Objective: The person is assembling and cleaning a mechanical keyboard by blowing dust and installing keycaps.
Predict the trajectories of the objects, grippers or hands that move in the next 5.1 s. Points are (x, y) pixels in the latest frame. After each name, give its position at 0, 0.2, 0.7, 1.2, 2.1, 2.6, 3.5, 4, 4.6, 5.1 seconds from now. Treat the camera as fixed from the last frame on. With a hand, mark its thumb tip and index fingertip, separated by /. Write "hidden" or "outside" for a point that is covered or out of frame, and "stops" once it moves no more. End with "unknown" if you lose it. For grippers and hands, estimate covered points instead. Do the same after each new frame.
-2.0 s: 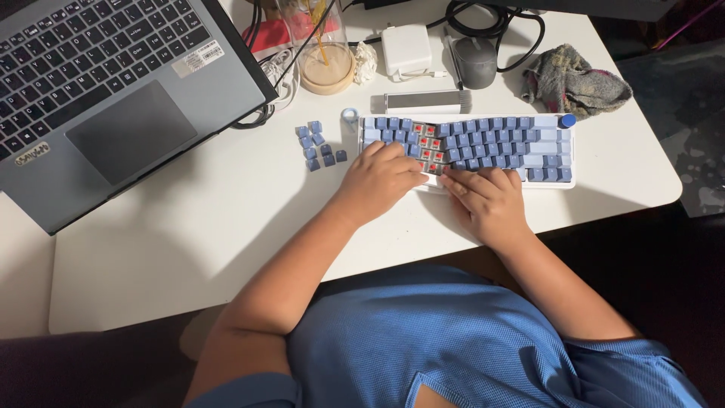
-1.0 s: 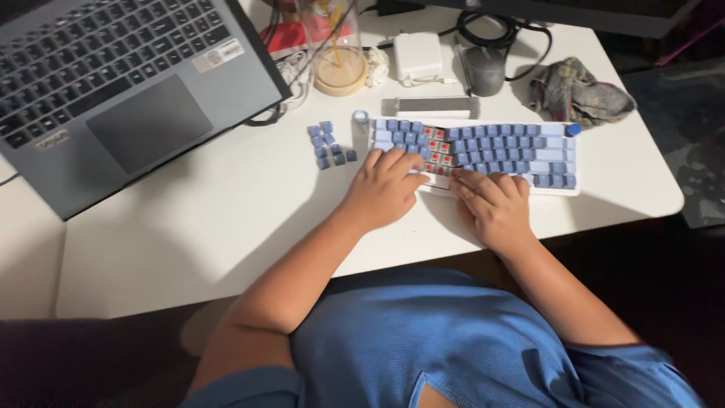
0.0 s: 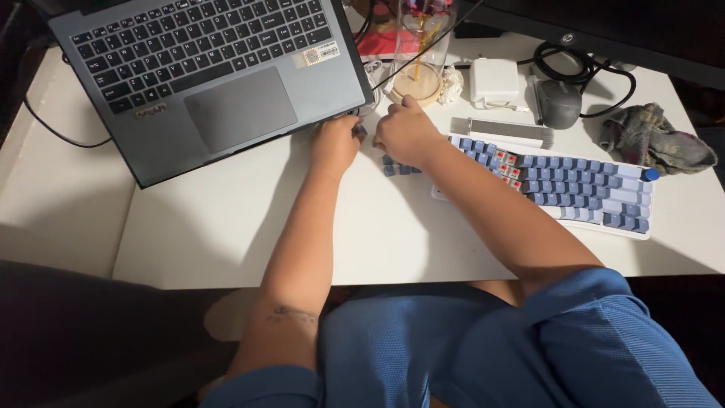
blue keycap: (359, 131) (357, 129) (498, 154) (511, 155) stops
blue keycap: (448, 156) (478, 158) (565, 165) (559, 181) (510, 167) hidden hidden (512, 166) stops
blue keycap: (387, 160) (387, 160) (387, 160) (387, 160) (387, 160) (385, 160) (382, 161) (369, 161) (502, 174) hidden
blue keycap: (389, 170) (389, 170) (389, 170) (389, 170) (389, 170) (389, 170) (389, 170) (459, 182) (554, 197) (539, 197)
left hand: (362, 136)/(360, 123) (359, 133)/(355, 122) (495, 161)/(501, 150) (505, 154)/(507, 153) (473, 155)/(495, 153) (421, 154)/(441, 151) (378, 163)/(382, 156) (374, 164)/(372, 159) (504, 185)/(505, 181) (515, 188)/(503, 188)
right hand: (379, 148)/(390, 144) (378, 145)/(385, 143) (566, 173)/(571, 160) (558, 192)/(564, 184) (512, 177)/(515, 170) (526, 183)/(515, 173) (437, 196)/(424, 179) (406, 204)/(406, 204) (560, 210)/(565, 203) (552, 210)/(556, 202)

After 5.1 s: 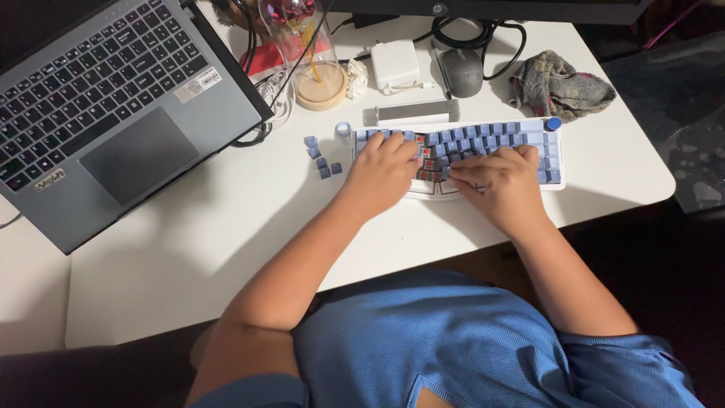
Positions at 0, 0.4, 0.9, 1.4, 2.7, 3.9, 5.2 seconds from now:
blue keycap: (446, 171) (437, 171) (411, 174) hidden (415, 164) stops
blue keycap: (310, 141) (310, 141) (310, 141) hidden (278, 145) (421, 138) (415, 137)
blue keycap: (314, 152) (314, 152) hidden hidden hidden (425, 149) (426, 151)
left hand: (417, 170)/(409, 172) (408, 171)/(416, 168) (359, 176)/(374, 168) (330, 165)/(344, 155) (284, 150)/(281, 141) (414, 140)/(414, 140) (339, 144)/(354, 131)
right hand: (455, 182)/(456, 174) (445, 183)/(444, 174) (416, 183)/(417, 180) (421, 190)/(419, 184) (311, 142)/(313, 144) (429, 162)/(429, 151) (430, 162)/(427, 159)

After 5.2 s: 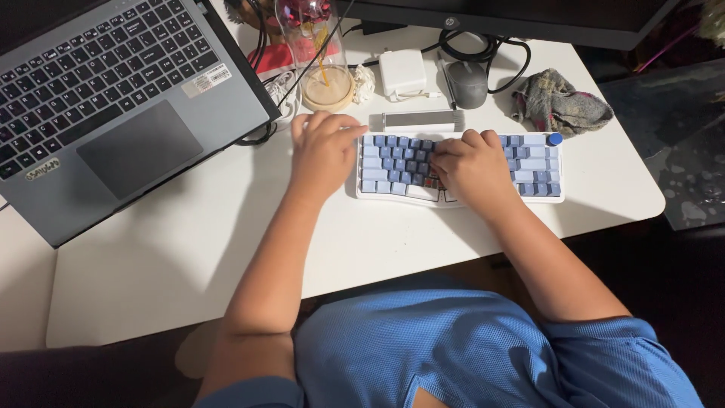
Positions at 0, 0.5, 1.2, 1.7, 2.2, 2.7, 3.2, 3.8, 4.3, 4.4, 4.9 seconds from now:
blue keycap: hidden (326, 165) (290, 164) (422, 162) hidden hidden hidden hidden hidden (438, 162) (438, 162)
blue keycap: (330, 172) (330, 172) (394, 176) (449, 179) (485, 172) (464, 174) (433, 171) stops
blue keycap: hidden (342, 165) (342, 165) (342, 165) (342, 165) (342, 165) (342, 165) (342, 165) (346, 161) (344, 164) (443, 174)
left hand: (348, 145)/(364, 133) (318, 169)/(330, 160) (301, 166)/(297, 160) (418, 169)/(417, 161) (434, 172)/(433, 167) (434, 179)/(437, 175) (408, 181)/(420, 175) (414, 182)/(424, 174) (339, 168)/(341, 159) (348, 173)/(345, 161) (444, 182)/(438, 179)
right hand: (437, 168)/(435, 165) (440, 178)/(436, 166) (322, 195)/(330, 189) (457, 191)/(456, 181) (490, 183)/(495, 171) (474, 185)/(475, 175) (440, 183)/(438, 172) (445, 190)/(434, 177) (451, 187)/(441, 178) (460, 176)/(449, 165) (485, 197)/(492, 194)

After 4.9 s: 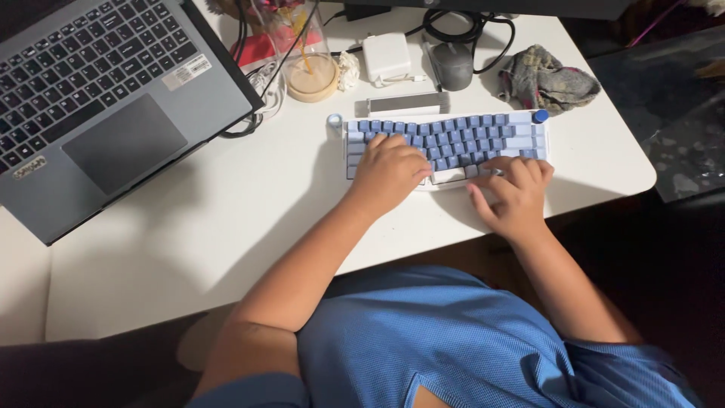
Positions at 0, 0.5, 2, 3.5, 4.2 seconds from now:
blue and white mechanical keyboard: (446, 150) (446, 150) (451, 148) (271, 192) (265, 194)
left hand: (427, 175)/(421, 173) (424, 174)/(421, 173) (350, 150)/(348, 149) (280, 206)/(270, 186) (335, 127)/(317, 118)
right hand: (470, 188)/(477, 184) (464, 190)/(479, 195) (562, 131)/(552, 124) (509, 101)/(507, 75) (418, 143)/(408, 114)

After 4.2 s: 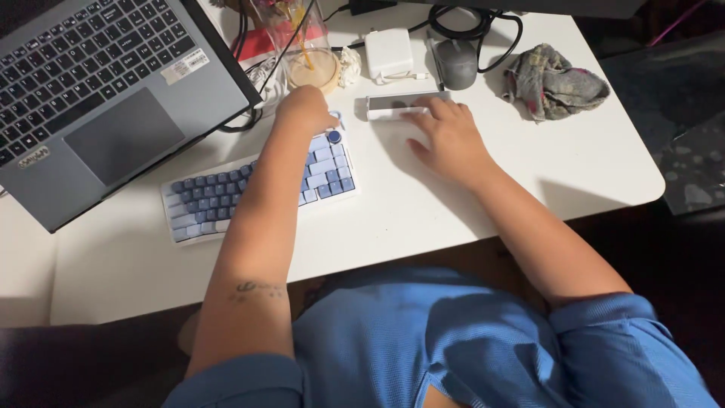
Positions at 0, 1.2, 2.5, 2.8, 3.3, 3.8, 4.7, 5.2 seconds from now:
blue and white mechanical keyboard: (261, 190) (275, 185) (482, 164) (489, 151) stops
light blue ring keycap puller: (336, 119) (336, 119) (352, 126) (373, 121) (362, 112) stops
left hand: (333, 125)/(315, 115) (177, 186)/(159, 190) (352, 135)/(354, 119) (381, 133)/(382, 110) (462, 122)/(470, 117) (456, 127)/(461, 119) (449, 128)/(453, 122) (460, 132)/(464, 120)
right hand: (415, 146)/(406, 116) (367, 157)/(361, 143) (466, 202)/(466, 166) (463, 195)/(458, 174) (475, 216)/(471, 204) (478, 207)/(475, 198) stops

